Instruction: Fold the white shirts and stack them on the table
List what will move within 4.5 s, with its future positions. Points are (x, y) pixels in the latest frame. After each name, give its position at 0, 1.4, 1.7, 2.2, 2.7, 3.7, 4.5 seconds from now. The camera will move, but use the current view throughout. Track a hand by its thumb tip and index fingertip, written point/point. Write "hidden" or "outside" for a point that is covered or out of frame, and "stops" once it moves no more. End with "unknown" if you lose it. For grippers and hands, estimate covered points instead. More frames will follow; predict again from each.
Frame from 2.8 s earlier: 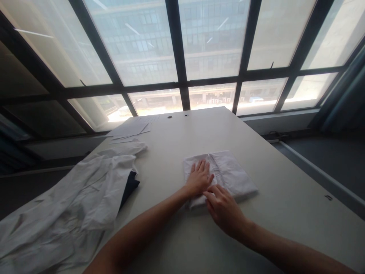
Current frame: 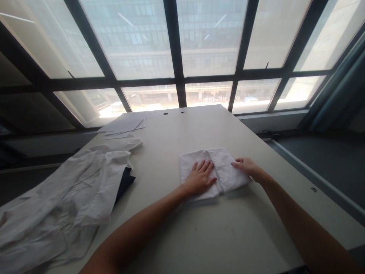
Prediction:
folded white shirt: (216, 173) (210, 174) (205, 172) (196, 176) (195, 179) stops
left hand: (216, 178)/(213, 164) (208, 166)/(206, 157) (211, 181)/(208, 166) (217, 207)/(218, 191) (172, 179)/(174, 181) (185, 168)/(190, 164) (195, 166)/(196, 158)
right hand: (230, 164)/(231, 164) (221, 164)/(215, 150) (212, 165)/(207, 150) (197, 166)/(193, 153) (183, 178)/(178, 169) (192, 167)/(194, 156) (198, 205)/(191, 194)

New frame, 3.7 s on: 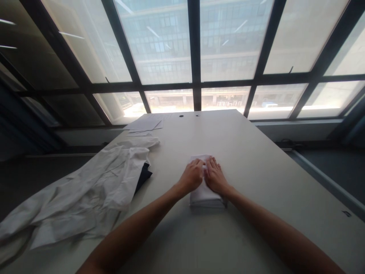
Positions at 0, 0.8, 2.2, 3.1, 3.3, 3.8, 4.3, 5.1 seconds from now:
folded white shirt: (206, 183) (205, 183) (203, 167) (205, 166) (209, 165) stops
left hand: (198, 169)/(203, 166) (208, 168)/(209, 161) (189, 183)/(200, 180) (198, 172)/(192, 162) (187, 162)/(184, 161) (185, 156)/(185, 160) (190, 160)/(189, 167) (190, 174)/(190, 175)
right hand: (204, 169)/(207, 159) (209, 206)/(203, 195) (220, 154)/(217, 148) (214, 156)/(215, 150) (226, 150)/(226, 150) (224, 151)/(225, 154) (227, 152)/(227, 155) (233, 165)/(233, 169)

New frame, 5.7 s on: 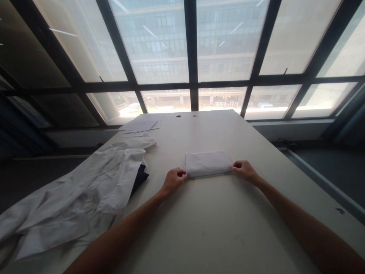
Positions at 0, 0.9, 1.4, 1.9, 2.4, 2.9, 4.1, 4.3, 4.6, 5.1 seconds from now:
folded white shirt: (208, 164) (206, 164) (209, 164) (210, 163) (225, 154) (231, 150) (243, 135) stops
left hand: (187, 174)/(187, 177) (194, 176)/(193, 164) (181, 163)/(181, 158) (184, 163)/(186, 158) (185, 163)/(186, 159) (185, 164)/(186, 159) (188, 168)/(188, 162) (189, 168)/(189, 163) (189, 168)/(190, 164) (190, 170)/(191, 166)
right hand: (233, 168)/(233, 171) (220, 170)/(219, 159) (194, 176)/(198, 162) (183, 166)/(187, 155) (201, 159)/(203, 148) (214, 158)/(218, 149) (230, 138)/(233, 135) (228, 141)/(230, 136) (222, 147)/(223, 143) (219, 154)/(219, 150)

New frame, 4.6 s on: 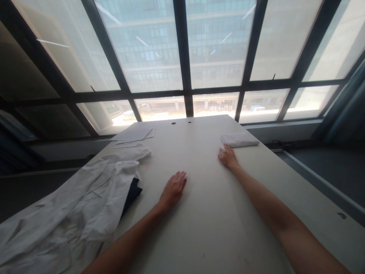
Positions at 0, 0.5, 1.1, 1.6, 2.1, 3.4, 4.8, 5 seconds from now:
white button-up shirt: (87, 198) (87, 198) (87, 198) (87, 198) (87, 198) (87, 198) (162, 185) (183, 182)
left hand: (186, 179)/(187, 174) (187, 181)/(188, 176) (189, 186)/(190, 179) (190, 187)/(191, 180) (191, 188)/(192, 181) (172, 181)/(172, 175) (202, 179)/(202, 176) (224, 194)/(223, 190)
right hand: (219, 154)/(220, 149) (217, 161)/(216, 157) (217, 164)/(215, 161) (218, 164)/(216, 161) (218, 165)/(218, 161) (216, 166)/(215, 163) (210, 166)/(208, 163) (216, 159)/(212, 156)

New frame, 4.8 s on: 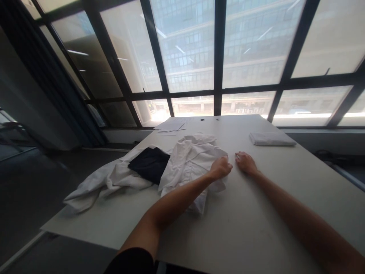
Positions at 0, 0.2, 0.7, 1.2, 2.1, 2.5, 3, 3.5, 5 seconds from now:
white button-up shirt: (193, 165) (210, 167) (221, 172) (219, 170) (226, 175) (228, 175) (227, 174) (226, 175) (227, 185)
dark navy garment: (149, 164) (149, 164) (149, 164) (149, 164) (149, 164) (155, 160) (137, 164) (122, 167) (122, 167)
left hand: (229, 165)/(228, 163) (251, 180)/(250, 178) (214, 162)/(216, 154) (215, 160)/(214, 153) (186, 167)/(185, 160) (155, 149)/(158, 146) unknown
right hand: (237, 158)/(234, 154) (243, 152)/(239, 149) (240, 149)/(235, 149) (238, 159)/(234, 147) (246, 155)/(244, 154) (247, 155)/(244, 155) stops

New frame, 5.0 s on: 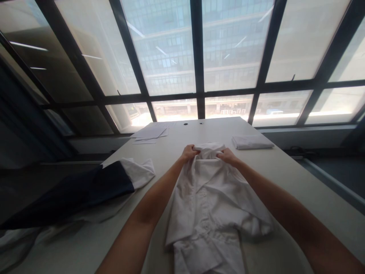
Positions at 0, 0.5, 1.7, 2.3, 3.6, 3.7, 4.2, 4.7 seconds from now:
white button-up shirt: (211, 198) (210, 195) (212, 193) (210, 190) (200, 186) (200, 186) (203, 183) (202, 179)
left hand: (199, 152)/(196, 151) (190, 152)/(185, 146) (196, 163)/(198, 158) (191, 161)/(195, 154) (176, 149)/(175, 146) (175, 149)/(175, 147) (195, 166)/(193, 160) (194, 161)/(193, 156)

